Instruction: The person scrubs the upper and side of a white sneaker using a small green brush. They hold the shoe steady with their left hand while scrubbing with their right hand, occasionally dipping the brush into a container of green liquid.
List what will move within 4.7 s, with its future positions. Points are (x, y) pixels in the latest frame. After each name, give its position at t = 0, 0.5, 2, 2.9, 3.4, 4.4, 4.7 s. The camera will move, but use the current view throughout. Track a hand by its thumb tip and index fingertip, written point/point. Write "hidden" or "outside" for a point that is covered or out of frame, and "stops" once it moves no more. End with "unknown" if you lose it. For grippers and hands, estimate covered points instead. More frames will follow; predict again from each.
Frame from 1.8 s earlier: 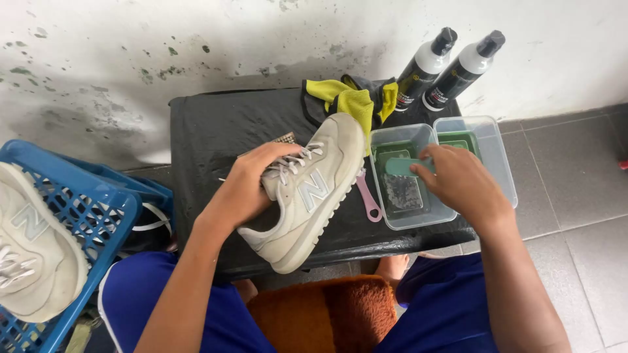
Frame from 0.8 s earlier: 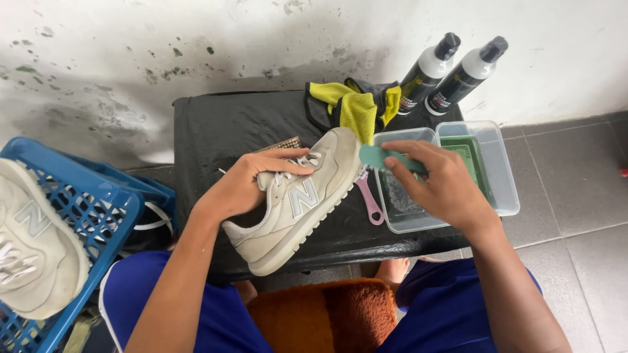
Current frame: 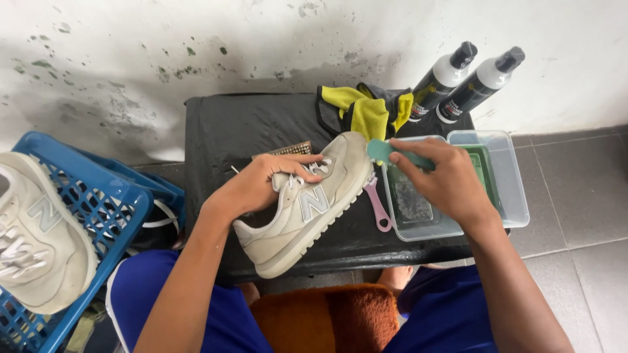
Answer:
small green brush: (394, 155) (392, 155) (392, 156) (388, 164) (394, 163) (385, 179) (387, 175)
right hand: (392, 160)/(392, 139) (390, 159)/(389, 143) (389, 159)/(392, 141) (388, 169)/(387, 152) (392, 167)/(395, 148) (384, 185)/(383, 173) (385, 178)/(388, 160)

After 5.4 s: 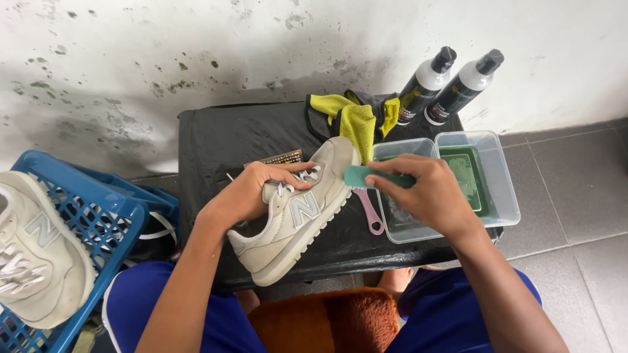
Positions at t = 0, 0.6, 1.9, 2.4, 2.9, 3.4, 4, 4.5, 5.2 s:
small green brush: (373, 178) (408, 172) (376, 151) (373, 163) (373, 168) (374, 164) (370, 169) (376, 155) (371, 170)
right hand: (368, 182)/(370, 165) (404, 175)/(413, 167) (371, 155)/(373, 138) (368, 167)/(370, 151) (371, 175)/(371, 159) (369, 169)/(369, 151) (366, 176)/(366, 158) (372, 160)/(378, 142) (367, 175)/(368, 159)

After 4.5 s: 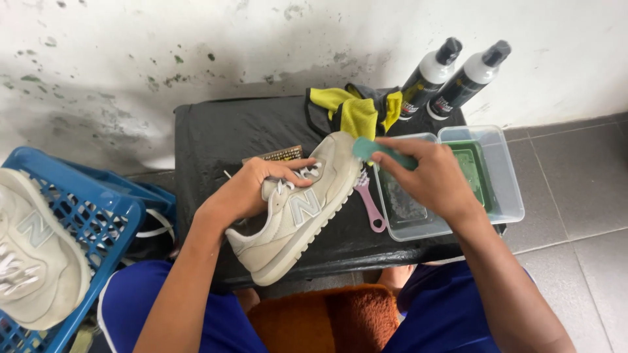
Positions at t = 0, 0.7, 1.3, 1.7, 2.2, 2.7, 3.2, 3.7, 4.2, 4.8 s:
small green brush: (380, 153) (374, 168) (377, 160) (378, 161) (366, 186) (368, 189) (363, 199) (358, 193) (362, 194) (362, 207)
left hand: (298, 198)/(311, 185) (296, 200)/(311, 185) (293, 198)/(311, 186) (296, 200)/(313, 183) (297, 198)/(312, 184) (297, 200)/(313, 185) (292, 202)/(312, 183) (276, 179)/(291, 153) (329, 197)/(311, 166) (334, 190)/(318, 166)
right hand: (375, 158)/(381, 140) (370, 173)/(371, 156) (372, 165)/(372, 152) (373, 165)/(382, 148) (362, 191)/(368, 175) (365, 197)/(368, 181) (360, 205)/(363, 188) (352, 199)/(361, 181) (358, 200)/(365, 183) (357, 213)/(365, 195)

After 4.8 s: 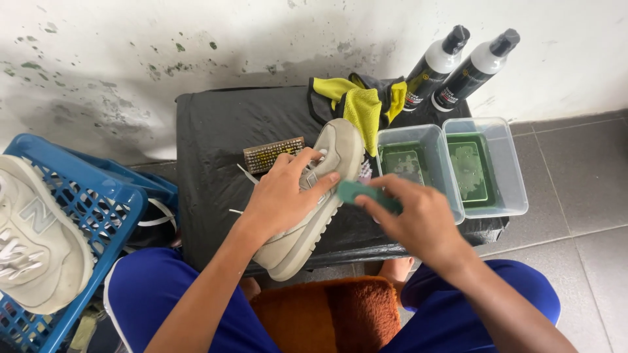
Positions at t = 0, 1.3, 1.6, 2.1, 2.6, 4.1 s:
small green brush: (365, 196) (405, 167) (360, 202) (354, 217) (369, 193) (372, 181)
right hand: (359, 203)/(368, 184) (406, 171)/(415, 155) (361, 206)/(363, 188) (352, 229)/(353, 214) (367, 201)/(369, 186) (373, 186)/(373, 168)

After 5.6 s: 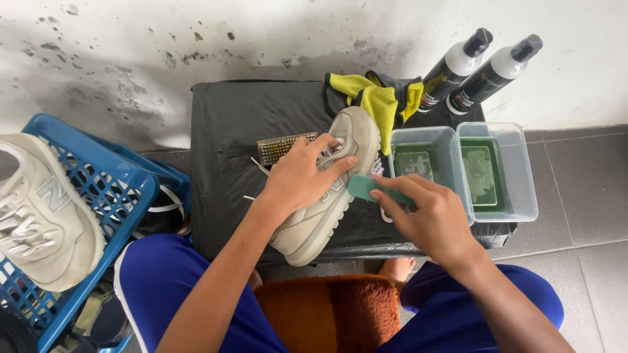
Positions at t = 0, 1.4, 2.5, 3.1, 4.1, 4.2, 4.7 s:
small green brush: (376, 191) (354, 216) (357, 209) (372, 194) (379, 180) (370, 190) (383, 174)
right hand: (371, 203)/(370, 190) (352, 233)/(343, 217) (365, 211)/(362, 193) (372, 204)/(374, 185) (371, 197)/(370, 181) (375, 188)/(376, 172) (376, 188)/(375, 173)

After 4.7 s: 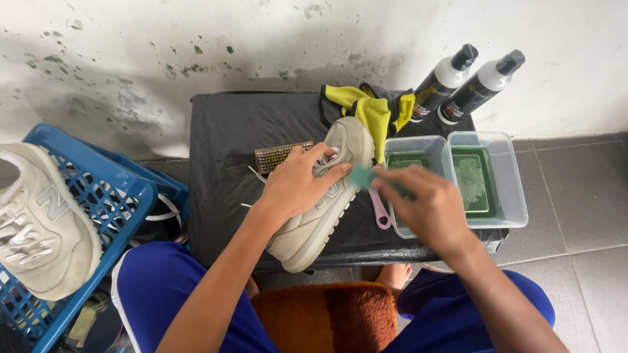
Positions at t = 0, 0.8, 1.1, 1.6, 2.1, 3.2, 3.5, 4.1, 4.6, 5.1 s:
off-white New Balance sneaker: (320, 194) (320, 192) (318, 193) (329, 158) (327, 168) stops
small green brush: (377, 181) (365, 199) (376, 198) (414, 175) (360, 210) (342, 238) (342, 238) (351, 227) (344, 238) (337, 248)
left hand: (348, 167)/(332, 154) (347, 165)/(332, 154) (345, 164)/(328, 153) (341, 129)/(323, 122) (352, 151)/(324, 126) stops
right hand: (370, 196)/(369, 181) (362, 206)/(362, 189) (379, 203)/(375, 189) (410, 180)/(421, 165) (361, 224)/(355, 198) (346, 246)/(343, 225) (346, 249)/(343, 227) (350, 238)/(345, 215) (347, 245)/(343, 223) (339, 252)/(336, 230)

